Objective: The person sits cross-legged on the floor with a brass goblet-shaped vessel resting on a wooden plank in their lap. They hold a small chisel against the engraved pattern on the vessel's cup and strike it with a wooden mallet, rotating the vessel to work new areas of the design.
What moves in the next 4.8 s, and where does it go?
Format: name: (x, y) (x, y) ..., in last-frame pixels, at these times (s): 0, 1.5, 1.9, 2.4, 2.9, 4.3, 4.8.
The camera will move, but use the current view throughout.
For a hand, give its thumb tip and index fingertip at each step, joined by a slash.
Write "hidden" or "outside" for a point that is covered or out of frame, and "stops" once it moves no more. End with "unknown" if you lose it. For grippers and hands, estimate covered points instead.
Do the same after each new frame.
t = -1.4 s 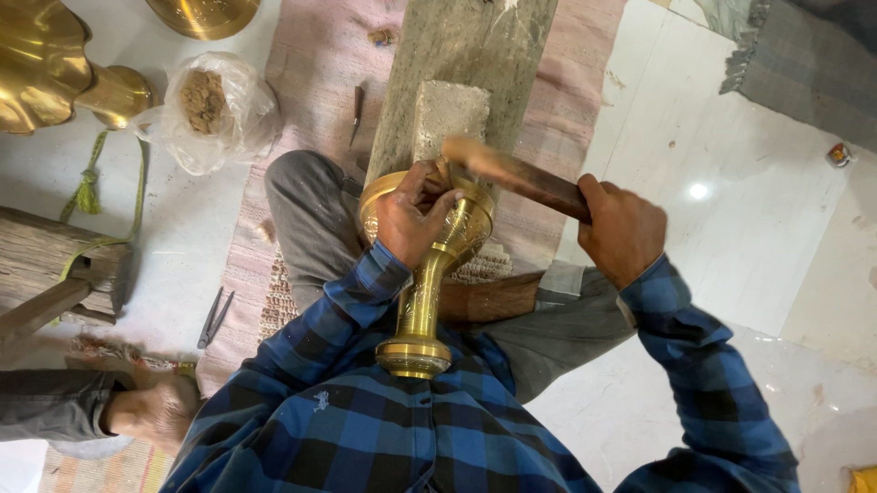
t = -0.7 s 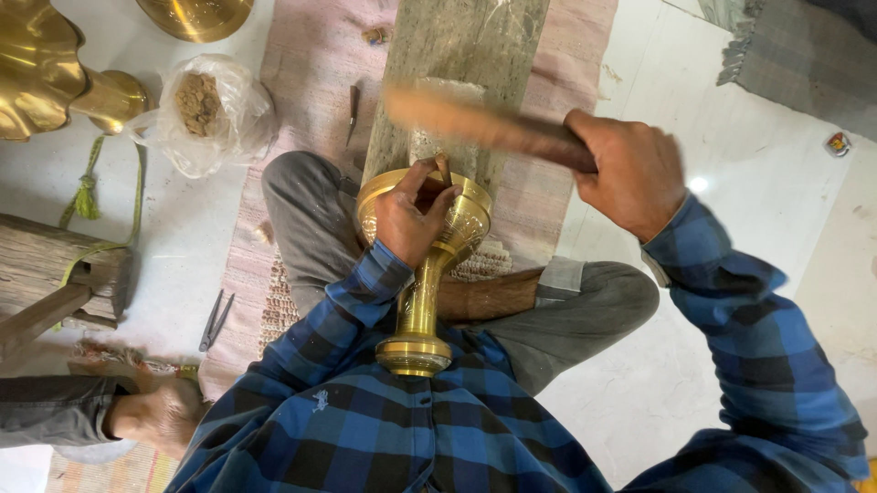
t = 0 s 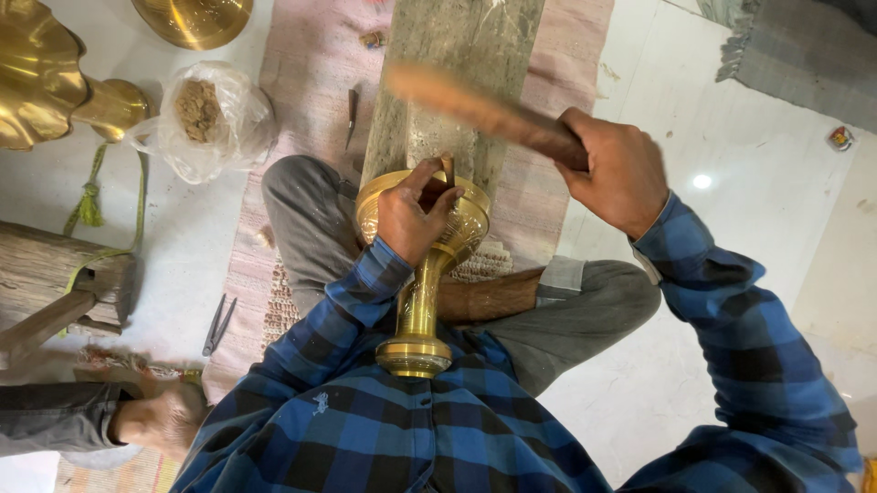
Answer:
flat wooden mallet stick: (493, 119) (501, 150) (513, 119) (556, 93) (502, 166) (519, 146) (520, 161)
small metal chisel: (448, 171) (455, 175) (458, 176) (464, 183) (459, 186) (466, 185) (470, 189)
left hand: (459, 190)/(446, 165) (464, 194)/(457, 170) (462, 198)/(455, 166) (464, 204)/(457, 174) (464, 201)/(459, 169) (469, 207)/(468, 173) (470, 208)/(469, 176)
right hand: (558, 161)/(563, 138) (572, 181)/(563, 157) (555, 181)/(561, 156) (555, 175)/(568, 155) (573, 193)/(567, 174) (558, 193)/(570, 179) (560, 201)/(568, 184)

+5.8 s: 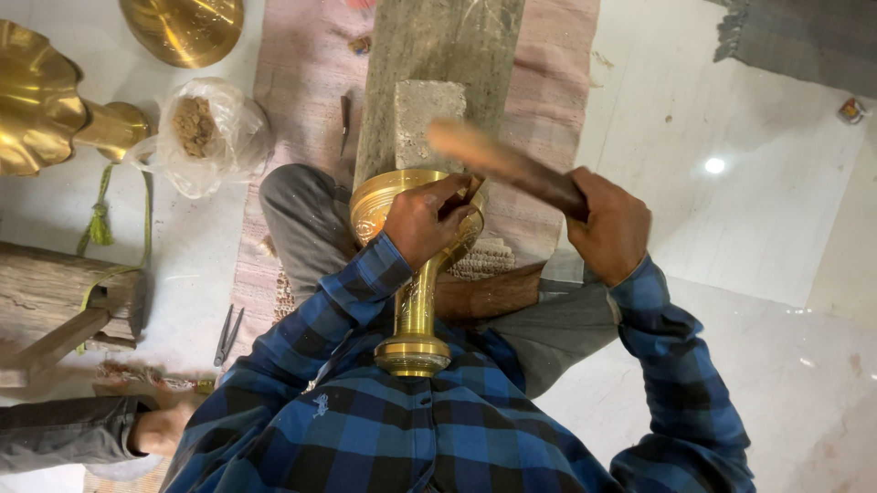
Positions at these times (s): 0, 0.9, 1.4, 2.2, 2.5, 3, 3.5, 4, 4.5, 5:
flat wooden mallet stick: (513, 167) (569, 144) (589, 150) (605, 165) (552, 195) (622, 192) (532, 226) (515, 223) (522, 209) (525, 191)
small metal chisel: (470, 190) (475, 194) (479, 197) (483, 204) (486, 206) (488, 213) (432, 189) (315, 161) (343, 145) (328, 170)
left hand: (473, 209)/(470, 178) (474, 214)/(475, 188) (473, 218)/(480, 188) (474, 224)/(483, 196) (480, 226)/(489, 195) (477, 229)/(491, 202) (443, 190)/(446, 182) (335, 153)/(324, 145) (358, 129)/(347, 120) (334, 151)/(328, 151)
right hand: (565, 206)/(568, 189) (555, 209)/(568, 206) (554, 212)/(568, 202) (559, 224)/(574, 220) (560, 235)/(569, 221) (559, 237)/(572, 241) (541, 263)/(553, 255) (478, 218)/(467, 212) (481, 214)/(476, 206) (488, 199)/(479, 201)

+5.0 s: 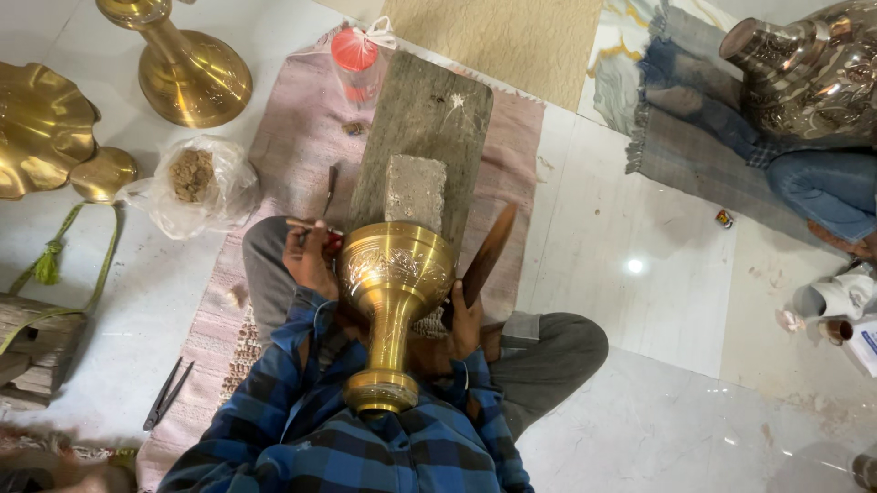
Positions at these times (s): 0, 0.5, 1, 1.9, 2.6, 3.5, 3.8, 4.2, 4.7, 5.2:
flat wooden mallet stick: (488, 257) (477, 270) (487, 263) (468, 242) (497, 201) (466, 245) (501, 196) (462, 229) (470, 221) (504, 206)
small metal chisel: (310, 226) (322, 207) (314, 215) (415, 251) (422, 255) (428, 248) stops
left hand: (319, 209)/(313, 209) (334, 195)/(325, 192) (328, 205)/(318, 195) (411, 270)/(425, 239) (419, 274)/(431, 245) (424, 271)/(431, 234) (426, 271)/(435, 234) (427, 269)/(437, 232) stops
right hand: (456, 263)/(447, 266) (452, 272)/(436, 273) (460, 274)/(460, 268) (495, 264)/(505, 257) (484, 236)/(495, 217) (503, 266)/(507, 250) (496, 245)/(501, 225) (501, 249)/(499, 232) (496, 246)/(500, 234) (489, 250)/(497, 234)

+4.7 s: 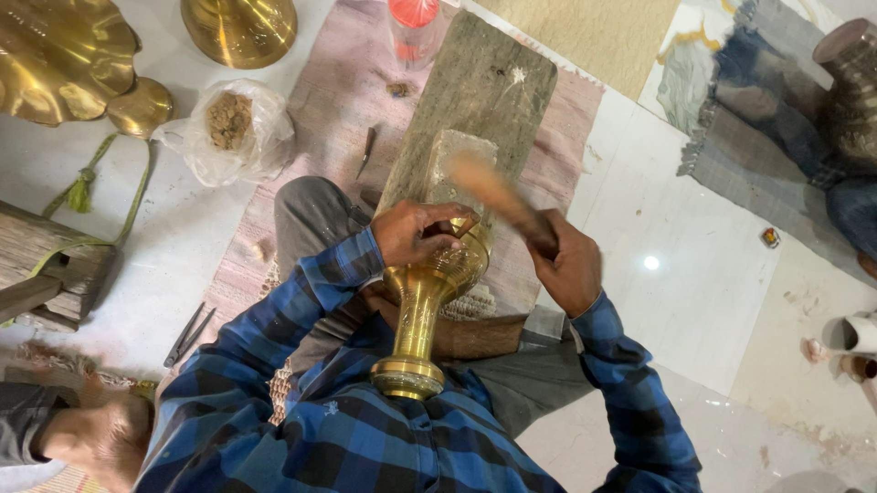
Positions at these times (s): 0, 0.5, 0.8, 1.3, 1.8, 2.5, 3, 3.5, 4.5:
flat wooden mallet stick: (507, 205) (546, 195) (529, 207) (544, 212) (506, 237) (508, 222) (489, 199) (503, 209) (531, 166)
right hand: (530, 236)/(536, 224) (523, 239)/(533, 223) (523, 245)/(534, 234) (525, 247)/(537, 242) (519, 269)/(533, 261) (543, 253)/(547, 237) (535, 237)/(531, 209) (538, 246)/(544, 227) (521, 220)/(529, 205)

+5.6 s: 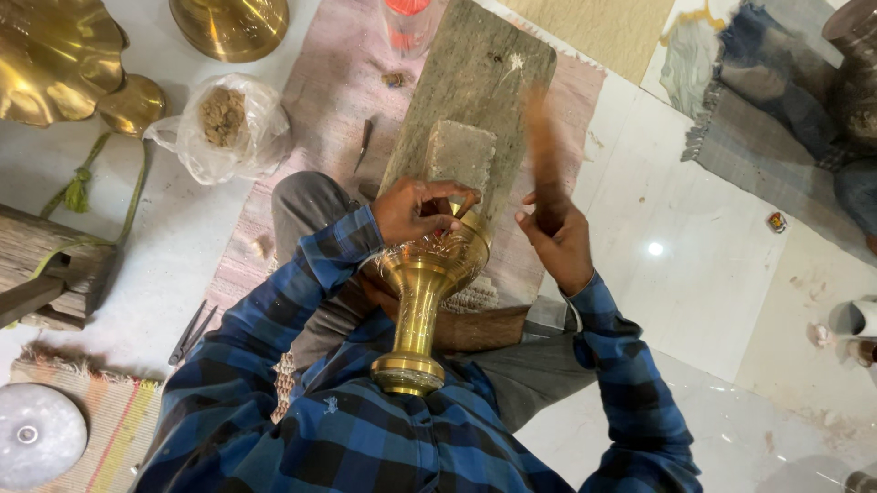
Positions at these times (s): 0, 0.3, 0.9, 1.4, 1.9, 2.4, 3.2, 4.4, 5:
flat wooden mallet stick: (545, 162) (575, 159) (504, 236) (586, 181) (566, 191) (499, 260) (565, 218) (501, 234) (547, 169)
small metal chisel: (465, 207) (464, 207) (468, 213) (467, 210) (468, 212) (460, 179) (474, 205) (448, 197) (451, 194)
left hand: (458, 229)/(475, 193) (455, 228)/(473, 193) (464, 234)/(485, 199) (460, 233)/(476, 199) (459, 235)/(479, 200) (454, 206)/(471, 164) (467, 227)/(490, 196) (447, 218)/(463, 182) (451, 219)/(470, 187)
right hand: (519, 211)/(527, 196) (525, 212)/(536, 201) (520, 266)/(533, 250) (543, 222)/(551, 218) (541, 229)/(548, 219) (489, 295)/(515, 272) (543, 258)/(573, 224) (514, 276)/(531, 232) (545, 230)/(572, 176)

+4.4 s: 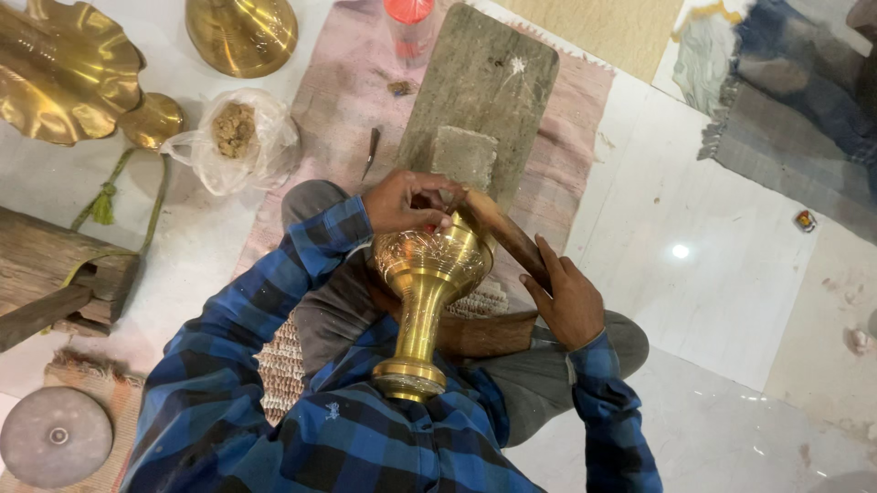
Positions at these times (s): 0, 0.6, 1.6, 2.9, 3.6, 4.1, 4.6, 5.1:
flat wooden mallet stick: (510, 238) (554, 173) (585, 170) (518, 217) (522, 251) (509, 300) (554, 319) (520, 304)
small metal chisel: (454, 203) (457, 200) (463, 203) (454, 212) (458, 212) (474, 254) stops
left hand: (453, 223)/(469, 188) (456, 225)/(476, 192) (457, 228)/(478, 193) (446, 235)/(466, 206) (450, 232)/(473, 207) (455, 257)/(490, 254) stops
right hand: (524, 281)/(540, 236) (553, 234)/(579, 179) (556, 224)/(587, 183) (565, 260)/(547, 213) (538, 293)/(550, 249) (507, 340)/(530, 304) (534, 342)/(568, 318) (518, 353)/(539, 314)

